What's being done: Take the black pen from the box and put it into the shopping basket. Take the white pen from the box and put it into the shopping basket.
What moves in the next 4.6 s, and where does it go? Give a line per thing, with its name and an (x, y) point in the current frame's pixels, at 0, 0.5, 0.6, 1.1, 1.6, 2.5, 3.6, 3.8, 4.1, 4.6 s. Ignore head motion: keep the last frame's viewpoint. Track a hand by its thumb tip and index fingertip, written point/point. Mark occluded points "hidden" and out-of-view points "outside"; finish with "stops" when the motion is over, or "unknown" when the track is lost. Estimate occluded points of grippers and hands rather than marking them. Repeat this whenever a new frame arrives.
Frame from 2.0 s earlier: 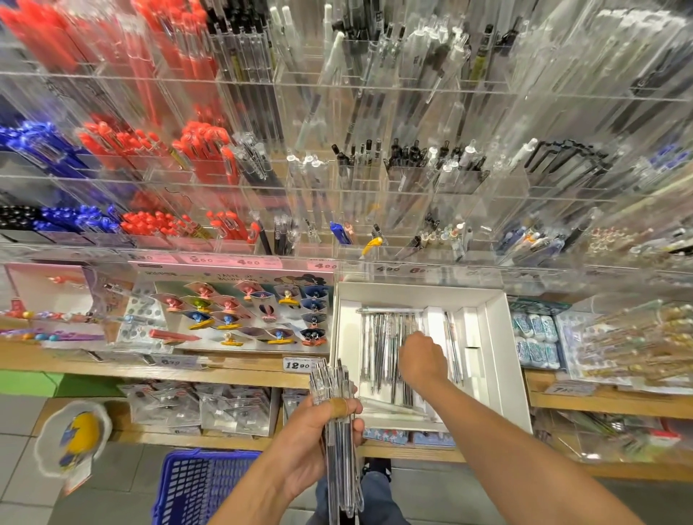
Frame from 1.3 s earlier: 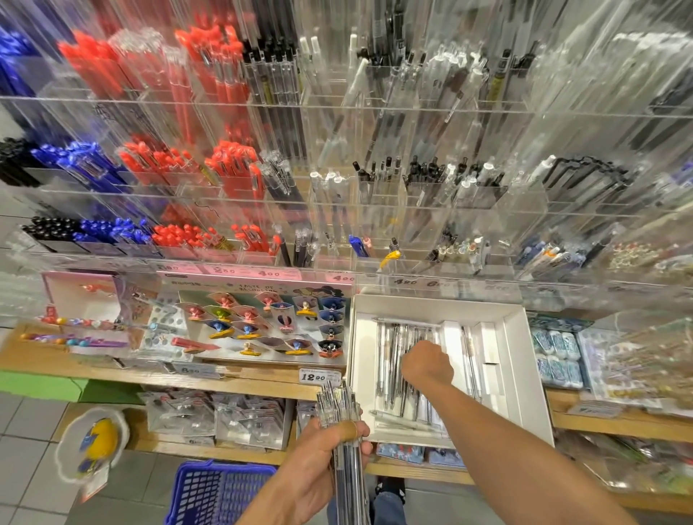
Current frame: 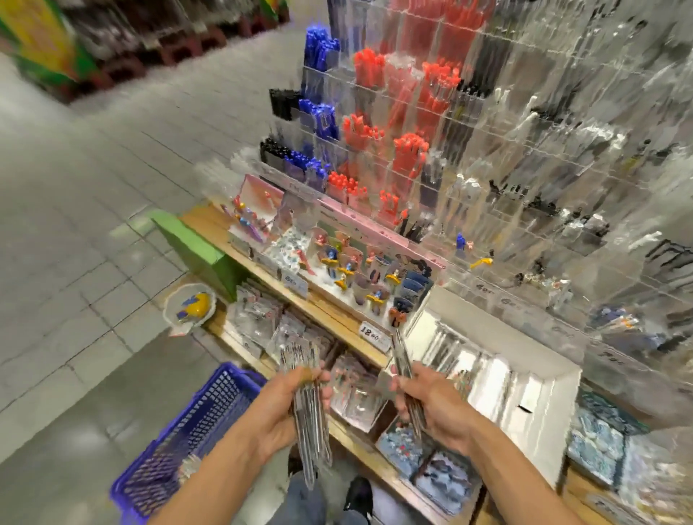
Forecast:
large bunch of black pens: (307, 409) outside outside (201, 450) (238, 411) (228, 411) hidden hidden hidden hidden
small bunch of black pens: (408, 384) (187, 443) (168, 445) (221, 420) (241, 404) (237, 405) hidden hidden hidden hidden
left hand: (325, 375)/(333, 380) (122, 486)/(135, 480) (110, 485)/(121, 480) (203, 436)/(200, 436) (242, 409)/(233, 417) (220, 430)/(222, 424) (285, 344)/(301, 346) (357, 343)/(369, 347) (415, 350)/(426, 356) (426, 344)/(436, 347)
right hand: (395, 379)/(388, 377) (187, 436)/(184, 447) (176, 437)/(171, 448) (229, 423)/(223, 423) (246, 414)/(251, 405) (246, 417)/(248, 409) (397, 361)/(372, 357) (460, 387)/(437, 380) (486, 395)/(477, 393) (448, 378)/(450, 378)

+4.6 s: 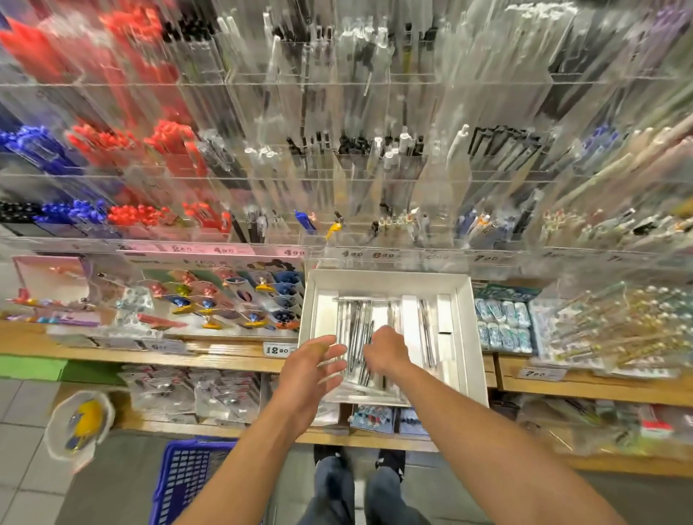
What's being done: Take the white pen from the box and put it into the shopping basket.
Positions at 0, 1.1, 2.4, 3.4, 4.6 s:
bunch of black pens: (366, 344) (346, 356) (321, 359) (324, 367) (320, 360)
left hand: (324, 344)/(337, 338) (337, 329)/(348, 327) (324, 331)/(331, 329) (326, 330)/(333, 334) (334, 321)/(330, 336)
right hand: (370, 349)/(372, 347) (343, 371)/(347, 369) (348, 329)/(350, 334) (392, 342)/(383, 325) (376, 322)/(382, 314)

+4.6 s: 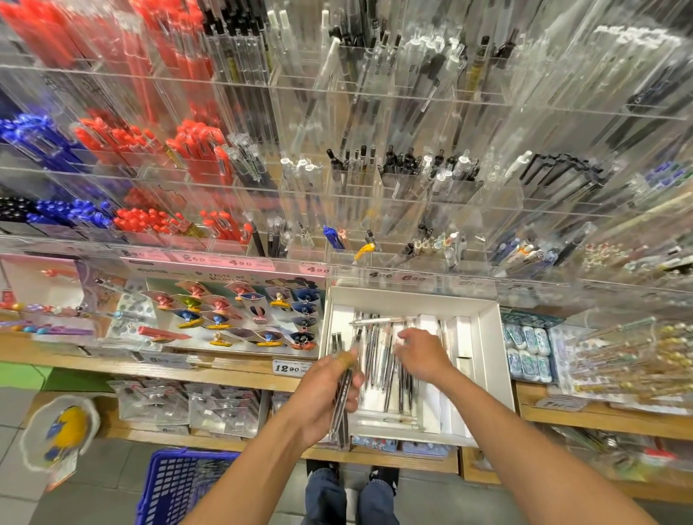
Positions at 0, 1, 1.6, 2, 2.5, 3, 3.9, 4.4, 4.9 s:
bunch of black pens: (343, 390) (337, 387) (332, 395) (334, 392) (333, 395) (332, 403) (332, 398) stops
left hand: (363, 350)/(356, 365) (380, 354)/(365, 352) (353, 367)/(348, 365) (362, 365)/(354, 358) (362, 368)/(351, 369) (355, 383)/(350, 379) (351, 373)/(348, 370) (347, 376)/(346, 372) (360, 374)/(342, 364)
right hand: (395, 343)/(399, 334) (365, 334)/(362, 324) (400, 360)/(398, 348) (381, 334)/(382, 332) (371, 334)/(375, 332) (396, 370)/(397, 375) (407, 380)/(405, 383) (401, 388)/(399, 385) (334, 398)/(339, 394)

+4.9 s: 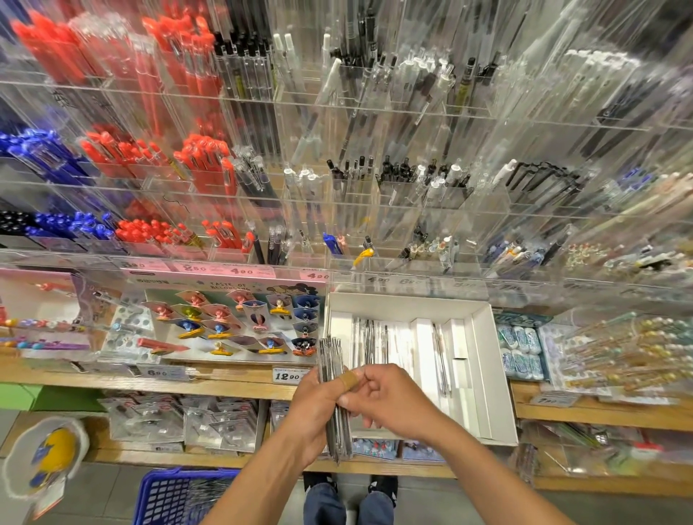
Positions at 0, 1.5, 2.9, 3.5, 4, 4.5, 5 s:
bunch of black pens: (335, 398) (303, 400) outside outside (206, 513) stops
small bunch of black pens: hidden (401, 374) outside (201, 492) (204, 489) (212, 488) (212, 488)
left hand: (364, 375)/(343, 368) (322, 376)/(322, 372) outside outside (205, 518)/(196, 519) outside outside
right hand: (339, 400)/(344, 396) (387, 359)/(382, 368) outside (202, 499)/(201, 489) (214, 497)/(208, 481) (195, 510)/(201, 505) (127, 488)/(126, 507)

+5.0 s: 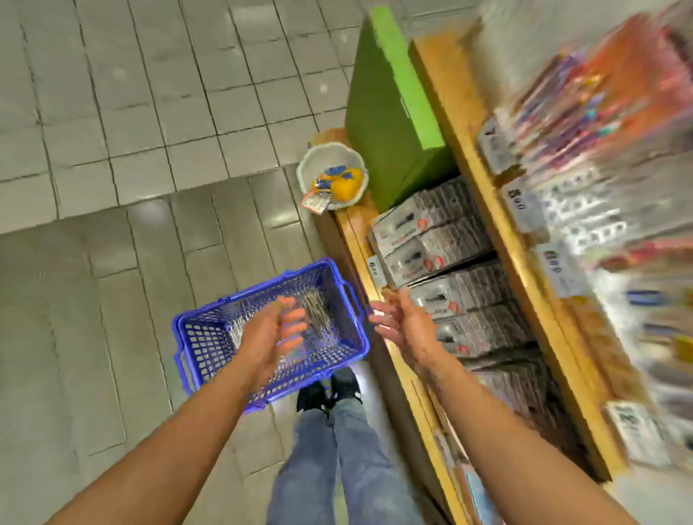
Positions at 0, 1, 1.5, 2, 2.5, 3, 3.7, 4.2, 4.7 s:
left hand: (287, 302)/(299, 304) outside outside outside outside outside outside outside outside
right hand: (401, 288)/(380, 295) outside outside outside outside outside outside outside outside

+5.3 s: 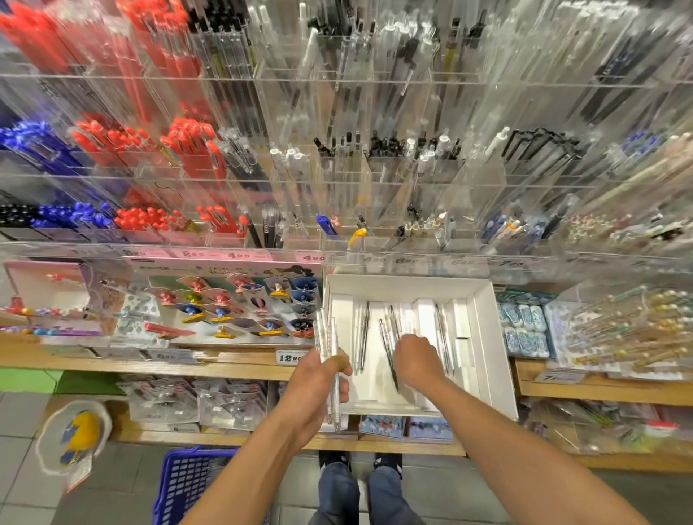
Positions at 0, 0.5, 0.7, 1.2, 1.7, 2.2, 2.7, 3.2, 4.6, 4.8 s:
bunch of white pens: (329, 368) (326, 368) (326, 361) (323, 357) (321, 366) (326, 362) (326, 358) (328, 366) (342, 374) (345, 369)
left hand: (345, 360)/(347, 356) (341, 355)/(344, 353) (343, 339)/(345, 345) (335, 331)/(338, 342) (337, 345)/(338, 352) (351, 333)/(351, 341) (347, 335)/(343, 339) (350, 345)/(349, 346) (361, 350)/(358, 353) (368, 345)/(361, 345)
right hand: (410, 358)/(402, 364) (396, 358)/(393, 364) (382, 343)/(391, 360) (359, 364)/(360, 374) (408, 352)/(400, 353) (345, 364)/(354, 365) (408, 346)/(415, 344) (396, 356)/(401, 366) (445, 347)/(445, 358) (391, 351)/(393, 358)

